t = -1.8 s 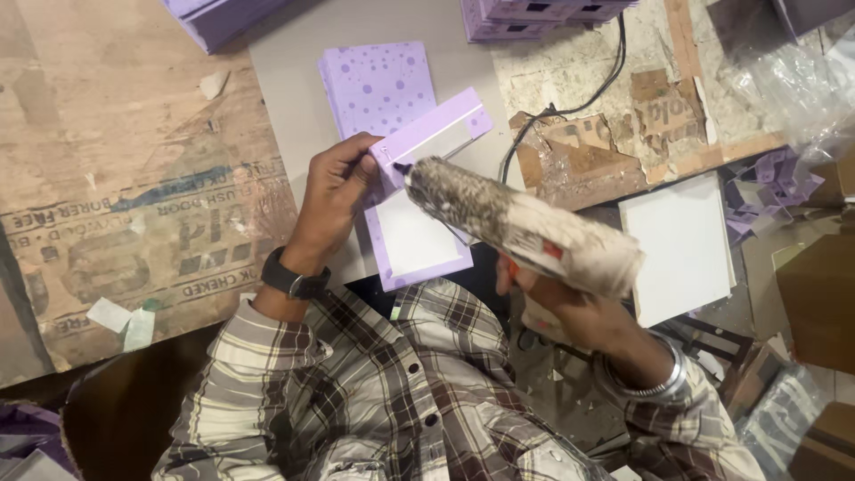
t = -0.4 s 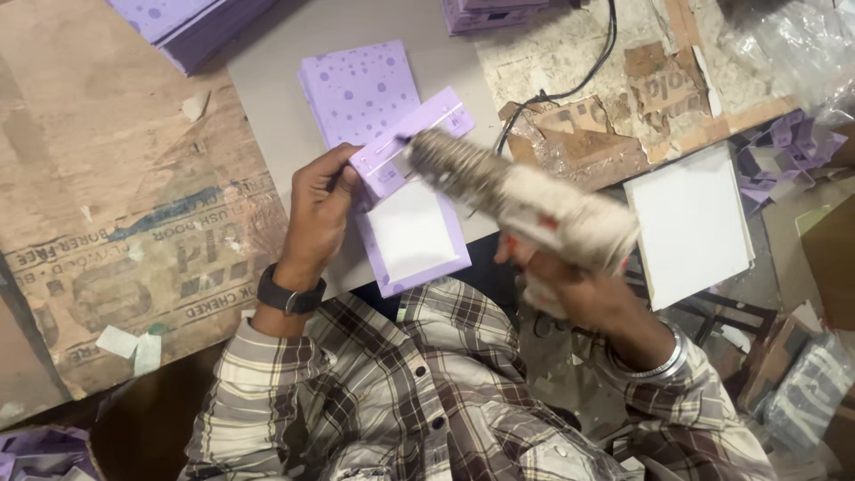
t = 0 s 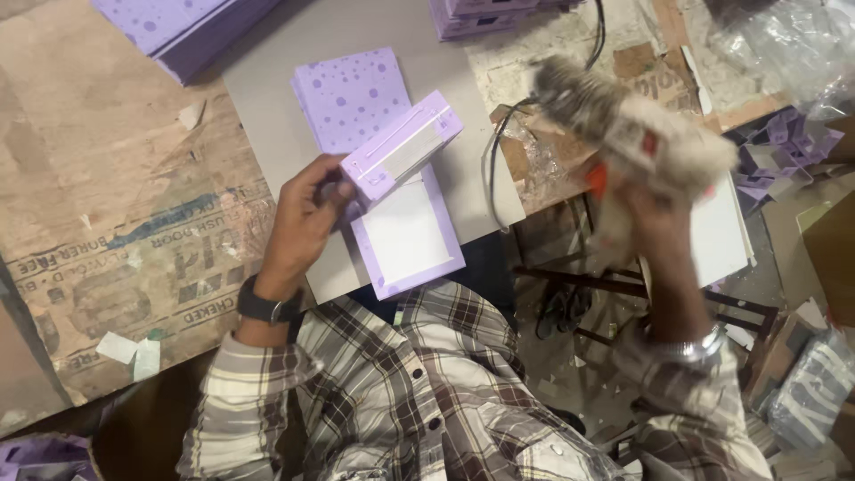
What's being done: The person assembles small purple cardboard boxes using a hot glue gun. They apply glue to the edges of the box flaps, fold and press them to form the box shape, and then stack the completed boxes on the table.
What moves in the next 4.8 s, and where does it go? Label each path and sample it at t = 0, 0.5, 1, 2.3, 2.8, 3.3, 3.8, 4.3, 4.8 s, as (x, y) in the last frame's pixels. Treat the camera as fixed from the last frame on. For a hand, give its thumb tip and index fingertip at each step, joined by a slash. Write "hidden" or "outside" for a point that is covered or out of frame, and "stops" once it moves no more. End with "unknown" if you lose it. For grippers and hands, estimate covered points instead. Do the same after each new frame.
hot glue gun: (639, 136) (611, 123) stops
purple box tray with logos: (402, 147) (403, 171) (388, 154) (389, 156) (387, 158) (388, 161) (385, 159) (399, 153) (400, 159)
left hand: (351, 186)/(361, 170) (379, 188)/(371, 123) (349, 206)/(318, 143) (354, 203)/(323, 163) (351, 203)/(324, 162) (348, 207)/(325, 164) (349, 203)/(329, 159) (311, 182)/(312, 151) (355, 211)/(334, 176)
right hand: (613, 171)/(615, 142) (480, 211)/(482, 148) (415, 176)/(414, 122) (424, 172)/(413, 132) (421, 173)/(414, 138) (433, 166)/(420, 141) (432, 169)/(418, 142) (427, 167)/(419, 139) (441, 178)/(426, 143)

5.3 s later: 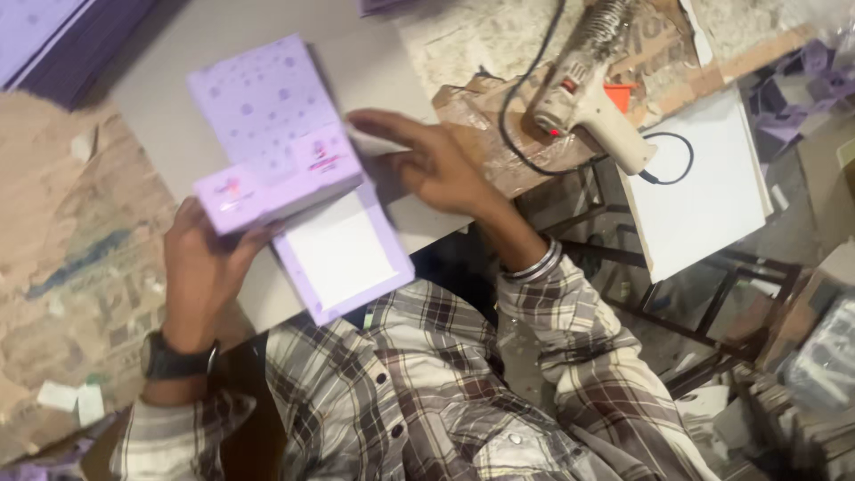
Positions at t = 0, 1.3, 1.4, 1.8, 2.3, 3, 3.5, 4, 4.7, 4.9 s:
hot glue gun: (585, 83) (585, 83) (585, 83) (581, 70) (467, 249) (430, 259) (475, 312) (469, 243) (510, 312) (444, 335)
purple box tray with logos: (281, 187) (312, 164) (305, 163) (293, 174) (288, 178) (279, 176) (276, 178) (276, 185) (283, 183) (287, 185)
left hand: (274, 230)/(246, 198) (280, 228)/(226, 144) (277, 217)/(239, 141) (276, 212)/(252, 160) (269, 206)/(248, 162) (270, 202)/(237, 153) (265, 205)/(236, 160) (260, 211)/(232, 161) (253, 206)/(234, 177) (259, 208)/(238, 179)
right hand: (396, 174)/(349, 117) (375, 178)/(359, 128) (386, 184)/(380, 116) (583, 125)/(609, 71) (468, 280)/(447, 258) (430, 307)/(425, 297) (481, 360)/(469, 339) (466, 293)/(454, 270) (503, 358)/(489, 340) (462, 350)/(451, 332)

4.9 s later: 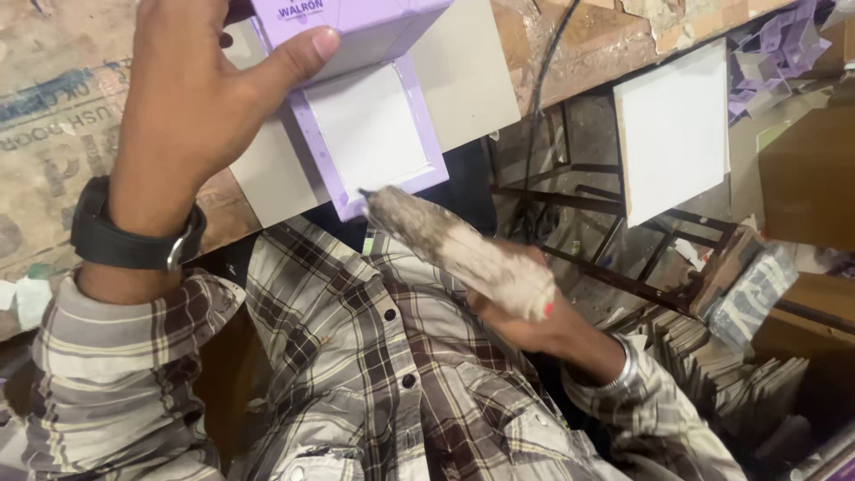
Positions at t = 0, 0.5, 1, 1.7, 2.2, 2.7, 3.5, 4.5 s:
hot glue gun: (468, 257) (640, 42) (632, 15) stops
purple box tray with logos: (354, 27) (353, 33) (367, 124) (370, 155) (379, 171) (383, 93) (388, 122) (317, 81)
purple dotted box cover: (347, 60) (347, 60) (345, 47) (359, 92) (362, 94) (358, 77) (361, 99) (340, 101)
left hand: (313, 52)/(288, 3) (336, 77)/outside (356, 202)/(347, 165) (339, 199)/(267, 98) (338, 193)/(277, 92) (362, 140)/(326, 43) (327, 153)/(317, 69) (327, 74)/outside
right hand: (487, 272)/(475, 254) (608, 82)/(606, 77) (461, 112)/(454, 62) (433, 158)/(434, 83) (430, 227)/(453, 203) (386, 138)/(423, 22) (420, 131)/(415, 75) (307, 39)/(338, 16)

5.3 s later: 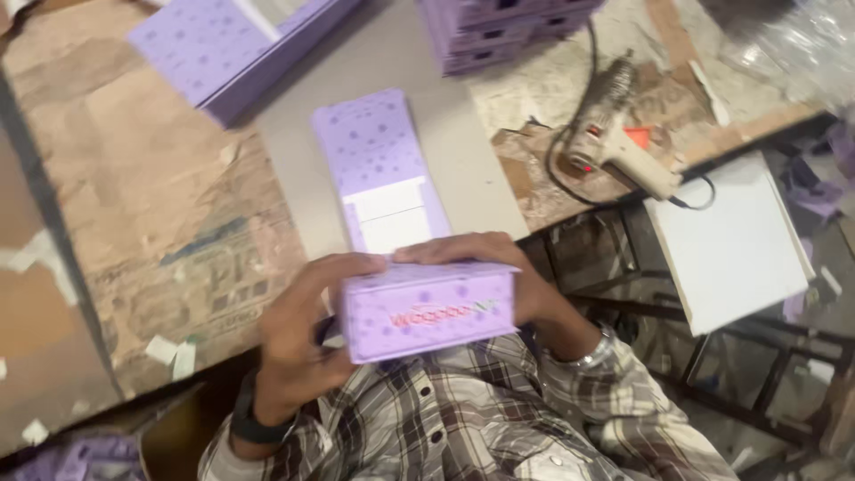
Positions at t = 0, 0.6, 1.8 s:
purple box tray with logos: (427, 307) (408, 238) (420, 281)
purple dotted box cover: (430, 297) (412, 244) (418, 278)
left hand: (394, 322)/(361, 263) (380, 266)/(363, 216) (396, 321)/(389, 258)
right hand: (451, 336)/(424, 257) (426, 256)/(410, 196) (470, 275)/(463, 214)

